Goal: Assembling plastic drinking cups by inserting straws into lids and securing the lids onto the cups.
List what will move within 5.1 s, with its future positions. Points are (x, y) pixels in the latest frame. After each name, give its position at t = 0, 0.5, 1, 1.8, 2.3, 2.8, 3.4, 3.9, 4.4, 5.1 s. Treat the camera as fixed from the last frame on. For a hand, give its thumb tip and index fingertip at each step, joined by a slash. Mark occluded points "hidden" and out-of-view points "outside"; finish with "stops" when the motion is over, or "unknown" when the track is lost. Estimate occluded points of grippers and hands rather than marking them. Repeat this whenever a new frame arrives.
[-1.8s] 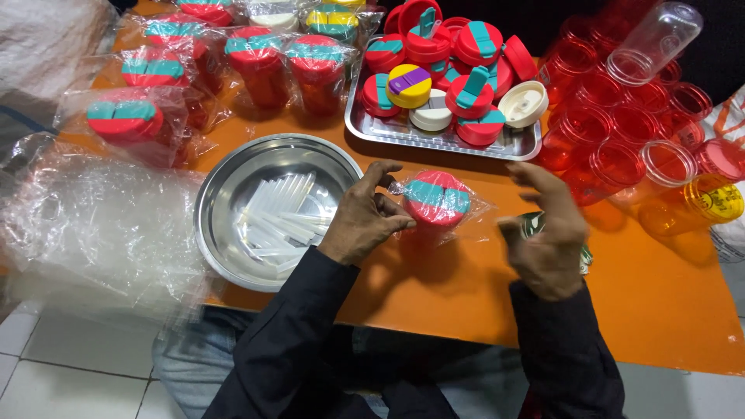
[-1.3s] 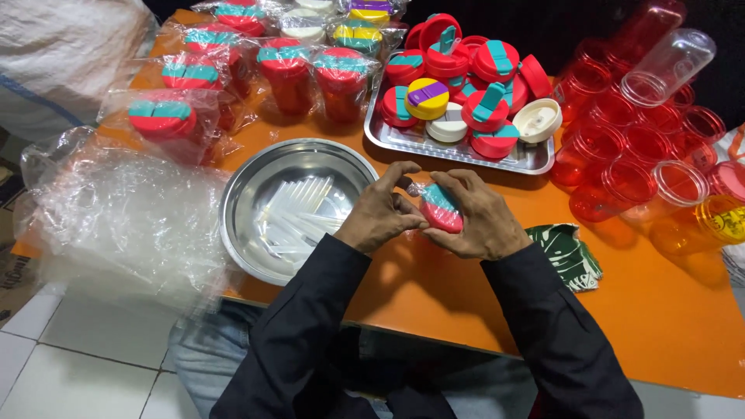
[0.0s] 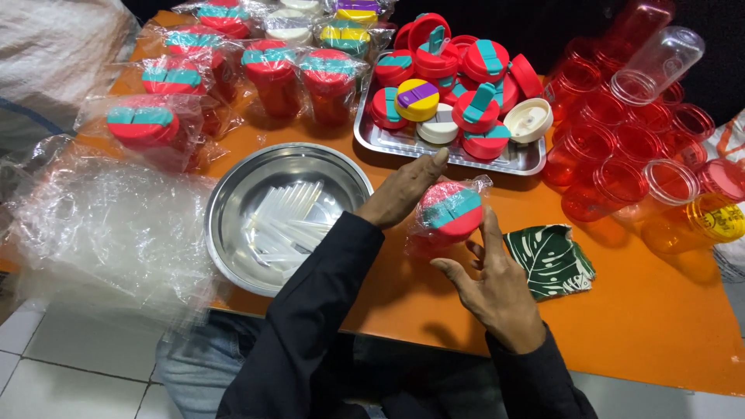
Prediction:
plastic-wrapped red cup with red and teal lid: (448, 216) (444, 220) (451, 215) (455, 214) (451, 216) (446, 182) (245, 74) (246, 105) (252, 112) (246, 106)
left hand: (445, 158)/(448, 174) (438, 136)/(445, 148) (449, 210)/(441, 157) (428, 233)/(451, 183) (426, 228)/(447, 178) (432, 210)/(436, 145) (200, 51)/(217, 48) (235, 88)/(219, 89) (244, 98)/(230, 99) (239, 99)/(227, 103)
right hand: (432, 261)/(489, 205) (437, 275)/(434, 168) (439, 257)/(468, 147) (431, 243)/(473, 179) (432, 245)/(473, 184) (429, 210)/(477, 146) (247, 114)/(266, 27) (245, 129)/(261, 72) (255, 133)/(271, 81) (251, 131)/(269, 102)

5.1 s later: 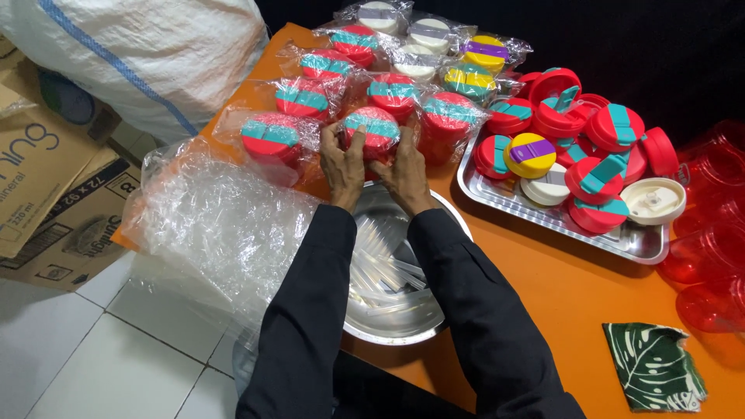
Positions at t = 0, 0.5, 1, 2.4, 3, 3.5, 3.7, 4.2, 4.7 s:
translucent red cup: (715, 305) (715, 305) (715, 305) (715, 305) (715, 305) (715, 305) (715, 305) (715, 305) outside
left hand: (364, 127)/(347, 126) (362, 126)/(356, 145) (358, 126)/(357, 149) (392, 183)/(352, 160) (521, 275)/(509, 264) (563, 332)/(542, 280) (567, 335)/(559, 290) (674, 328)/(679, 298) (668, 315)/(695, 290)
right hand: (365, 158)/(388, 132) (365, 161)/(388, 139) (362, 162)/(388, 138) (398, 173)/(413, 167) (493, 244)/(487, 236) (558, 302)/(556, 296) (586, 322)/(600, 316) (710, 315)/outside (715, 296)/outside

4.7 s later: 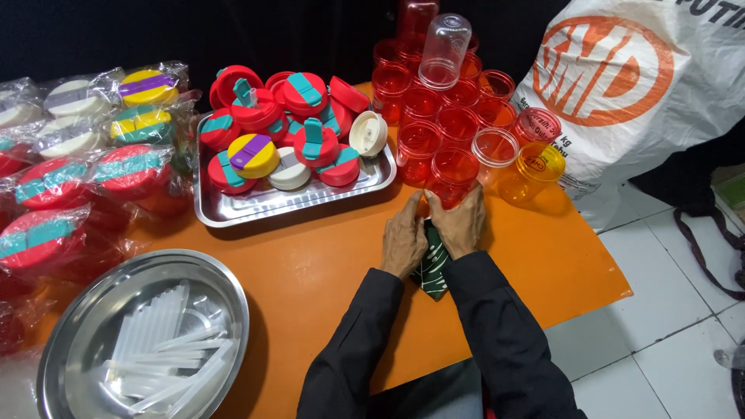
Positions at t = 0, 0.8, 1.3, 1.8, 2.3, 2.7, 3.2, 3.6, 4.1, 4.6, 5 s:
translucent red cup: (452, 178) (375, 230) (355, 228) (324, 223) (313, 238) (303, 250) (291, 255) (304, 256) (308, 254) (312, 253) (307, 260)
green leaf-patterned cloth: (433, 263) (433, 263) (370, 305) (394, 250) (337, 239) (304, 265) (283, 264) (298, 262) (304, 253) (320, 245) (312, 254)
left hand: (420, 220)/(422, 191) (370, 261)/(340, 220) (370, 259)/(331, 225) (308, 241)/(297, 220) (279, 232)/(282, 215) (267, 237)/(280, 236) (244, 243)/(257, 244) (256, 246)/(279, 245) (271, 240)/(277, 247) (268, 242)/(283, 248) (261, 248)/(273, 245)
right hand: (428, 189)/(466, 178) (361, 257)/(387, 228) (373, 311)/(365, 289) (395, 249)/(396, 238) (333, 246)/(319, 242) (299, 275)/(304, 284) (273, 366)/(282, 288) (279, 319)/(283, 277) (272, 324)/(282, 264) (322, 296)/(327, 312) (286, 324)/(292, 261)

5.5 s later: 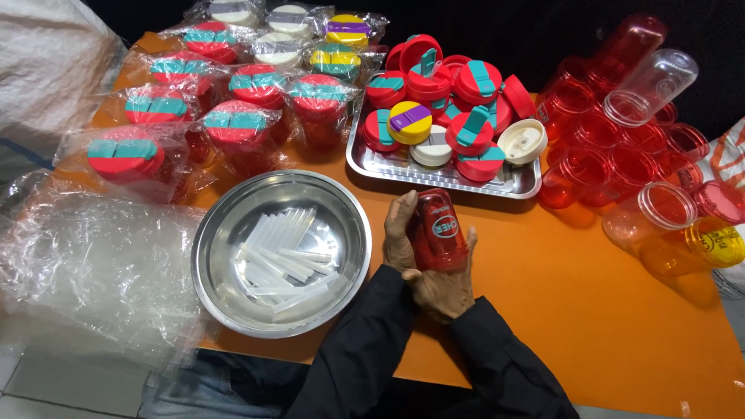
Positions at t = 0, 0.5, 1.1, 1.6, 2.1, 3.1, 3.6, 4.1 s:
translucent red cup: (438, 230) (433, 231) (430, 224) (430, 224) (431, 225) (436, 225) (417, 221) (420, 219)
green leaf-patterned cloth: hidden hidden (426, 220) (427, 221) (427, 224) (425, 248) (423, 259) (453, 215)
left hand: (408, 195)/(420, 198) (404, 195)/(422, 206) (414, 194)/(417, 205) (419, 199)/(420, 207) (416, 199)/(417, 205) (430, 203)/(426, 205) (404, 194)/(410, 192) (403, 193)/(414, 187)
right hand: (396, 278)/(414, 222) (400, 279)/(414, 246) (429, 271)/(416, 259) (400, 283)/(405, 272) (405, 281)/(402, 232) (420, 255)/(412, 244) (432, 259)/(426, 254) (475, 233)/(462, 225)

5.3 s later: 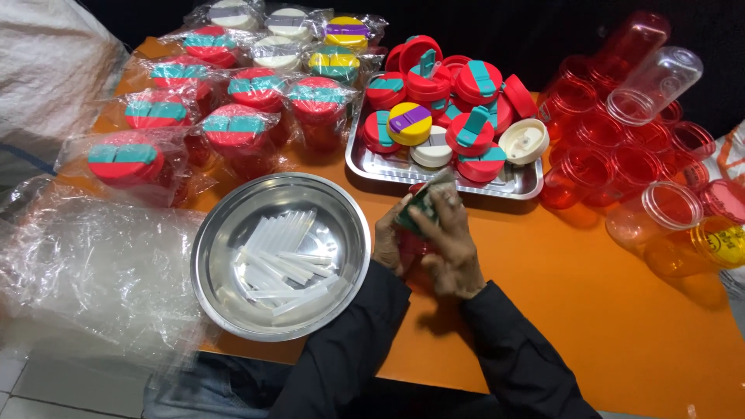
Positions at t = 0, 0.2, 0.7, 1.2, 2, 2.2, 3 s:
green leaf-patterned cloth: (424, 204) (442, 202) (435, 205) (443, 202) (424, 211) (446, 201) (431, 203)
right hand: (427, 266)/(413, 211) (441, 249)/(433, 199) (432, 261)/(427, 205) (449, 253)/(438, 197) (430, 275)/(418, 210) (452, 244)/(447, 192) (439, 257)/(426, 201)

